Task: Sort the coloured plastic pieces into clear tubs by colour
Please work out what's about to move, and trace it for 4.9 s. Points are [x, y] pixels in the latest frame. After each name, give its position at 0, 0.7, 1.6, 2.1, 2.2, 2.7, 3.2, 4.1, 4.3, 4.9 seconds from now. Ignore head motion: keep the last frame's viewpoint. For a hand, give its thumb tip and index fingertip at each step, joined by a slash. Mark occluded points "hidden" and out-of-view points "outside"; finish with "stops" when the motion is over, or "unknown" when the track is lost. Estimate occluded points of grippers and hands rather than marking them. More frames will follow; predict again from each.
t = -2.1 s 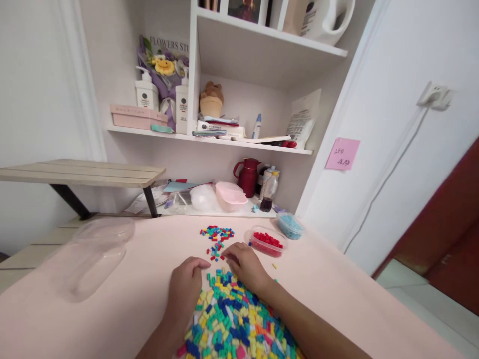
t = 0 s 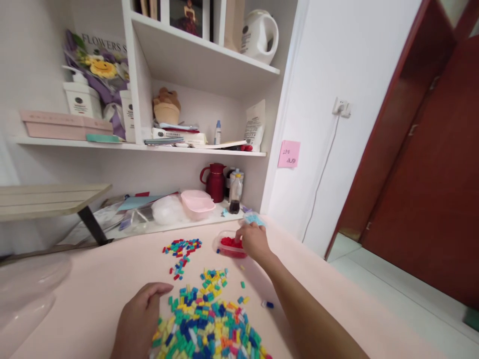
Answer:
small red plastic piece: [176, 277] [176, 277] [195, 275] [196, 274] [192, 273] hidden hidden hidden hidden hidden
small red plastic piece: hidden hidden hidden hidden hidden hidden hidden [199, 275] [200, 276] [216, 236]
left hand: [158, 294]/[170, 291] [155, 300]/[172, 282] [158, 300]/[176, 289] [156, 300]/[175, 292] [156, 299]/[175, 292] [154, 297]/[173, 291] [154, 294]/[169, 276] [158, 298]/[175, 287] stops
right hand: [243, 238]/[237, 244] [196, 273]/[177, 267] [201, 274]/[191, 277] [204, 276]/[195, 276] [202, 273]/[195, 274] [239, 228]/[234, 227] [205, 261]/[191, 255] [199, 267]/[191, 268] [201, 280]/[192, 275] [220, 235]/[215, 235]

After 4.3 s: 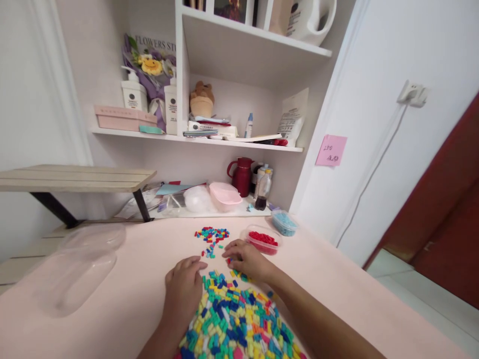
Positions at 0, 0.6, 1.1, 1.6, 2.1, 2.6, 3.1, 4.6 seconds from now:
small red plastic piece: [229, 261] [247, 227] hidden hidden hidden hidden hidden hidden
small red plastic piece: [203, 253] [203, 253] [203, 253] [203, 253] [222, 263] [223, 264] [240, 230] hidden
bunch of mixed-colour plastic pieces: [212, 234] [212, 234] [212, 234] [212, 234] [212, 234] [212, 234] [212, 234] [203, 250]
left hand: [193, 274]/[207, 268] [190, 273]/[206, 269] [189, 271]/[200, 255] [190, 275]/[203, 255] [190, 274]/[202, 261] [192, 273]/[203, 264] [186, 269]/[196, 262] [189, 271]/[199, 271]
right hand: [230, 265]/[222, 259] [251, 227]/[245, 226] [236, 248]/[221, 237] [225, 258]/[213, 249] [229, 260]/[218, 261] [225, 259]/[219, 264] [246, 230]/[240, 231] [199, 259]/[193, 251]

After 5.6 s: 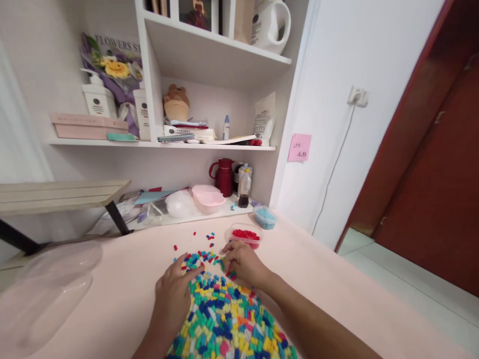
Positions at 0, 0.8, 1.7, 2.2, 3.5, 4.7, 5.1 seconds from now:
small red plastic piece: hidden hidden [231, 266] [254, 230] hidden hidden hidden
left hand: [178, 288]/[201, 268] [177, 281]/[194, 276] [179, 279]/[192, 276] stops
right hand: [233, 264]/[224, 273] [232, 269]/[226, 269] [234, 273]/[232, 274] [259, 230]/[256, 232] [224, 261]/[217, 264] [231, 253]/[218, 250] [224, 261]/[217, 263]

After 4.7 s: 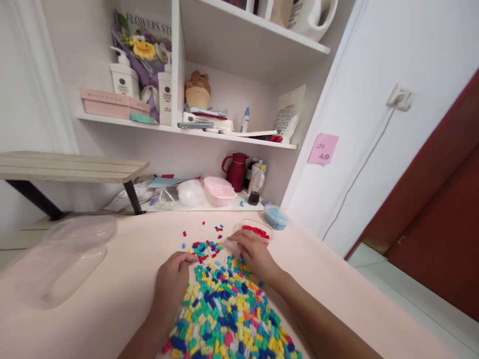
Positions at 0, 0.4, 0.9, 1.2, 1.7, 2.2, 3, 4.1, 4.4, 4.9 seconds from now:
small red plastic piece: hidden [225, 254] [225, 254] [226, 254] [248, 227] hidden hidden hidden hidden hidden
small red plastic piece: hidden hidden hidden hidden hidden hidden hidden [212, 261] [221, 257] [223, 259]
left hand: [186, 264]/[197, 261] [186, 265]/[197, 261] [187, 265]/[198, 261] [186, 265]/[197, 261] [187, 264]/[197, 260] [187, 263]/[198, 261] [187, 264]/[198, 261] [191, 268]/[208, 259] [188, 262]/[202, 258] [187, 263]/[202, 262]
right hand: [240, 246]/[227, 241] [232, 252]/[224, 253] [230, 256]/[224, 255] [232, 255]/[225, 255] [251, 228]/[248, 229] [224, 259]/[214, 248] [227, 254]/[217, 247] [223, 263]/[212, 262] [228, 255]/[219, 252] [226, 260]/[223, 259]

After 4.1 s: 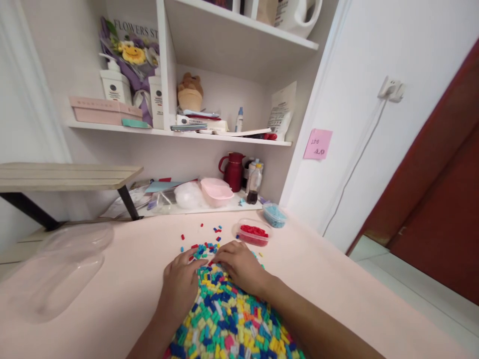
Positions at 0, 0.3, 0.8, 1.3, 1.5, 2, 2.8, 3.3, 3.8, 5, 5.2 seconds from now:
small red plastic piece: [210, 263] [220, 259] [222, 261] [230, 237] [251, 227] hidden hidden hidden hidden hidden hidden
left hand: [190, 272]/[207, 262] [186, 266]/[201, 262] stops
right hand: [221, 265]/[211, 265] [227, 257]/[218, 254] [225, 262]/[222, 261] [235, 239]/[236, 240] [256, 228]/[254, 228] [255, 227]/[246, 223] [244, 237]/[235, 236] [243, 238]/[235, 238] [242, 236]/[235, 237] stops

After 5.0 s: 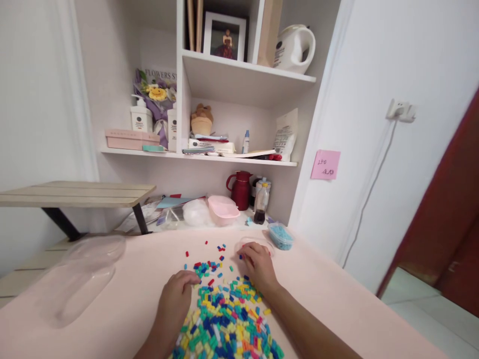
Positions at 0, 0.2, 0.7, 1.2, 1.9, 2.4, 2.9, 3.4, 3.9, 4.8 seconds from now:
small red plastic piece: hidden hidden hidden hidden hidden hidden hidden [220, 279] [220, 279] [259, 242]
left hand: [187, 287]/[200, 286] [187, 286]/[201, 286] [188, 286]/[203, 286] [188, 285]/[203, 285] [189, 284]/[201, 285] [182, 282]/[195, 271] [191, 296]/[208, 273] [183, 284]/[195, 277] [185, 286]/[196, 274] [187, 286]/[196, 282]
right hand: [247, 256]/[237, 256] [245, 257]/[236, 257] [233, 257]/[224, 252] [219, 280]/[213, 284] [252, 248]/[241, 241] [245, 256]/[236, 252] [219, 278]/[208, 267] [226, 272]/[218, 271] [229, 277]/[218, 278] [263, 242]/[261, 244]

